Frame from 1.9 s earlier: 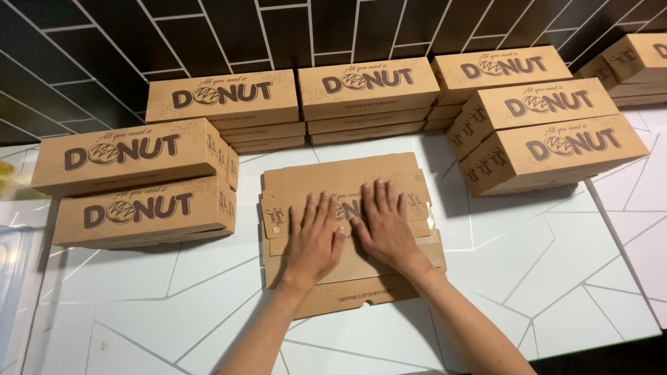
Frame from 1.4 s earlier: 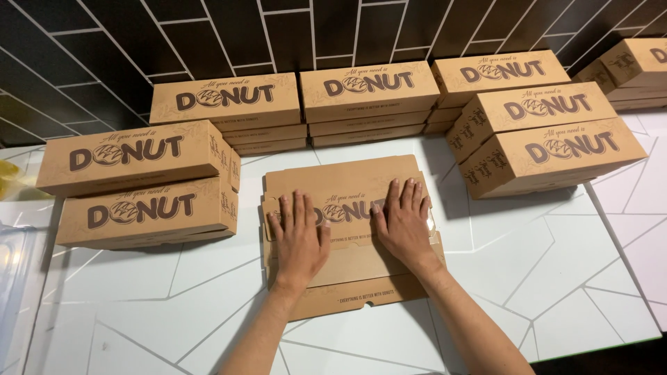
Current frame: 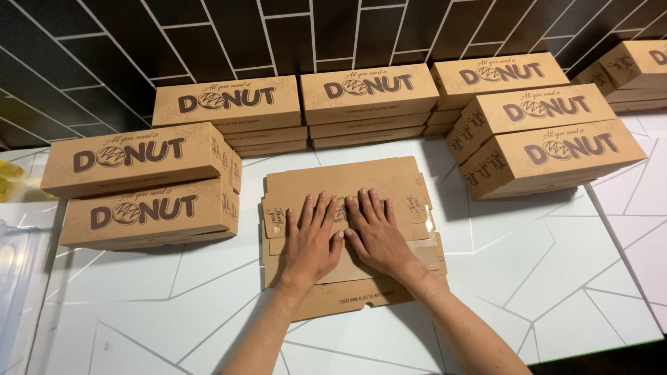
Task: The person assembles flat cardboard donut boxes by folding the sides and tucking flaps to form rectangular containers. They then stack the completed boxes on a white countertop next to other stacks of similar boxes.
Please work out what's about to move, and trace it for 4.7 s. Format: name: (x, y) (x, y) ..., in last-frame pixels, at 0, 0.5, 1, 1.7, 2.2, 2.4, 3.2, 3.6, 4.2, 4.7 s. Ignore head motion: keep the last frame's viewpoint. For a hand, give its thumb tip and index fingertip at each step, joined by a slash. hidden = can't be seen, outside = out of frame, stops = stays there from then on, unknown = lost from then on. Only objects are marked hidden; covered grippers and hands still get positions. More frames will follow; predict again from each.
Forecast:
left hand: (340, 234)/(334, 202) (338, 231)/(325, 201) (312, 220)/(297, 198) (309, 219)/(294, 197) (310, 220)/(300, 197) (325, 224)/(312, 200) (345, 234)/(337, 207) (308, 221)/(292, 200) (319, 225)/(303, 202) (310, 222)/(296, 200)
right hand: (346, 230)/(349, 199) (354, 223)/(360, 192) (377, 209)/(389, 183) (373, 208)/(384, 182) (370, 211)/(377, 186) (360, 216)/(367, 189) (342, 236)/(339, 204) (373, 211)/(388, 185) (364, 217)/(376, 189) (370, 214)/(378, 186)

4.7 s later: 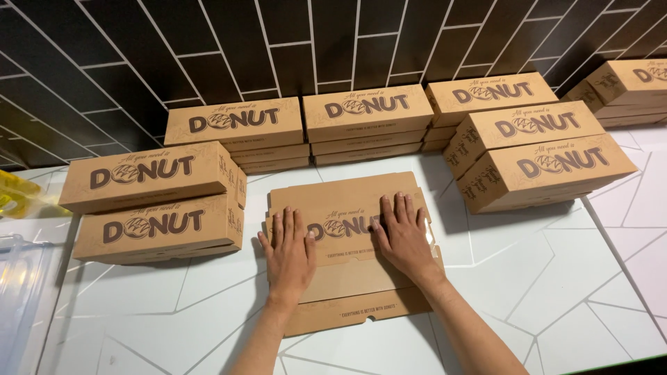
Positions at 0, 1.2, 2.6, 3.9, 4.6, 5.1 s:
flat cardboard donut box blank: (350, 236) (347, 238) (355, 264) (350, 255) stops
left hand: (314, 233)/(301, 213) (307, 274)/(290, 237) (327, 256)/(319, 222) (313, 226)/(297, 207) (331, 225)/(320, 203) (321, 224)/(309, 203)
right hand: (372, 226)/(379, 199) (392, 264)/(393, 208) (424, 218)/(419, 212) (372, 213)/(386, 190) (347, 221)/(357, 194) (358, 215)/(368, 191)

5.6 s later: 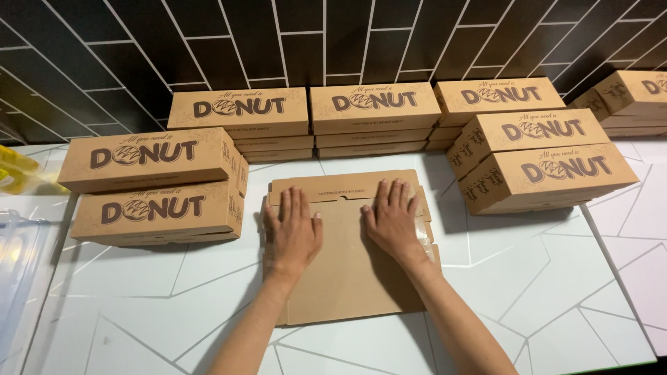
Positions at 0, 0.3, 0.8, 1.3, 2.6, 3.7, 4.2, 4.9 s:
flat cardboard donut box blank: (348, 245) (348, 247) (346, 243) (342, 249) (347, 240) (334, 233) stops
left hand: (318, 215)/(307, 194) (316, 216)/(312, 195) (328, 219)/(322, 198) (349, 291)/(346, 256) (305, 237)/(289, 212) (344, 299)/(338, 274) (344, 303)/(329, 280) (343, 305)/(327, 276)
right hand: (365, 208)/(379, 183) (360, 214)/(362, 189) (347, 215)/(349, 190) (361, 193)/(353, 177) (364, 229)/(383, 202) (369, 197)/(368, 175) (363, 290)/(354, 271) (362, 299)/(351, 269)

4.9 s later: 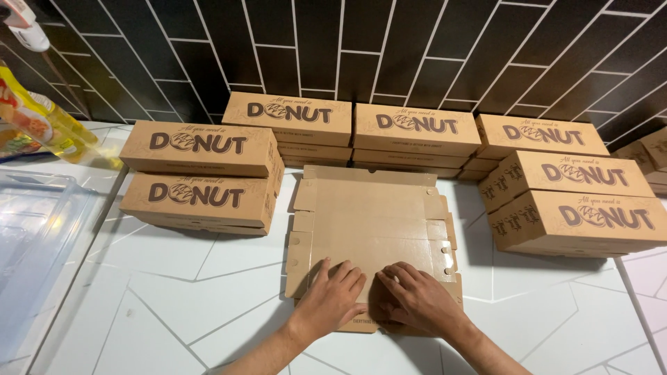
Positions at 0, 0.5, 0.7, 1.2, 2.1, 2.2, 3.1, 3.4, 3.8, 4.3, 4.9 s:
flat cardboard donut box blank: (372, 237) (371, 235) (372, 237) (370, 243) (375, 225) stops
left hand: (367, 308)/(356, 277) (359, 306)/(353, 277) (329, 330)/(330, 269) (312, 309)/(309, 299) (371, 299)/(362, 261) (370, 297)/(366, 261) (345, 292)/(331, 256) (373, 303)/(365, 266) (339, 292)/(321, 256) (337, 292)/(326, 258) (337, 289)/(327, 256)
right hand: (387, 306)/(380, 274) (386, 309)/(381, 272) (386, 321)/(382, 273) (386, 314)/(385, 281) (376, 284)/(378, 254) (370, 295)/(368, 261) (401, 284)/(414, 251) (373, 289)/(378, 254) (408, 284)/(425, 252) (409, 287)/(421, 254) (407, 285)/(420, 253)

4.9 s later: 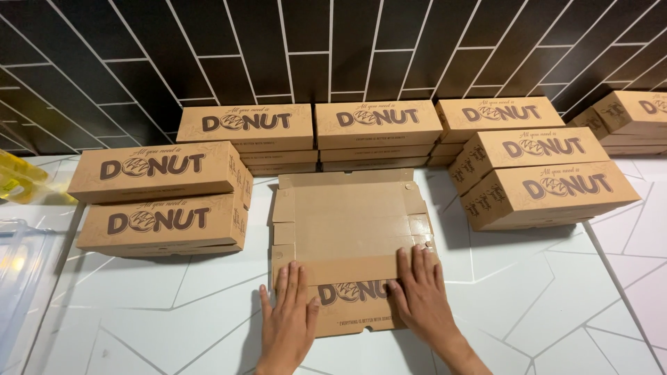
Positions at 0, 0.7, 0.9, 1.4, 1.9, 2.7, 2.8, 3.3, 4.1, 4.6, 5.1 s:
left hand: (320, 300)/(305, 268) (316, 299)/(295, 267) (354, 305)/(339, 269) (347, 305)/(332, 270) (333, 299)/(315, 265) (299, 299)/(288, 255) (294, 303)/(290, 261) (292, 250)/(287, 247) (347, 256)/(346, 232) (358, 265)/(353, 236) (347, 267)/(336, 238)
right hand: (390, 285)/(398, 250) (389, 282)/(404, 248) (355, 300)/(356, 261) (360, 295)/(366, 257) (370, 286)/(384, 249) (408, 285)/(407, 281) (410, 290)/(404, 284) (412, 247)/(416, 229) (352, 274)/(354, 240) (358, 272)/(357, 239) (363, 269)/(369, 235)

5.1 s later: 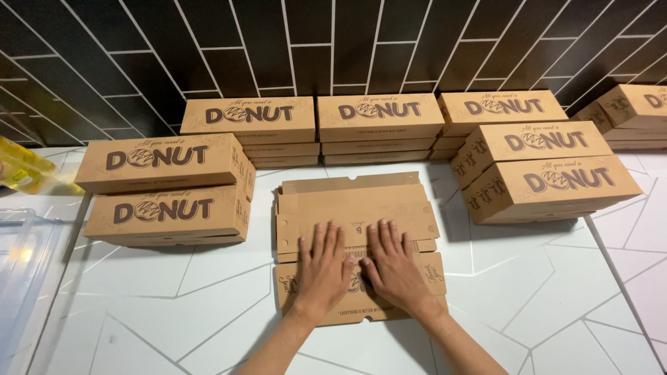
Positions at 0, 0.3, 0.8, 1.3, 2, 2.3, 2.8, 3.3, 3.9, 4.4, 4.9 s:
flat cardboard donut box blank: (355, 218) (355, 221) (355, 222) (352, 220) (354, 221) (354, 219) (354, 221) (356, 222) (353, 249) (356, 244) (354, 243)
left hand: (351, 258)/(340, 229) (337, 251)/(328, 224) (346, 258)/(341, 230) (355, 267)/(351, 237) (347, 262)/(344, 234) (319, 250)/(303, 223) (309, 244)/(296, 221) (293, 240)/(273, 222) (259, 279)/(277, 280) (360, 227)/(360, 205) (394, 194)/(389, 178)
right hand: (367, 260)/(373, 227) (380, 255)/(386, 224) (368, 263)/(369, 231) (359, 270)/(356, 238) (367, 265)/(367, 233) (382, 254)/(403, 223) (396, 247)/(409, 220) (428, 231)/(437, 217) (450, 245)/(437, 250) (417, 187)/(421, 172) (412, 185)/(410, 166)

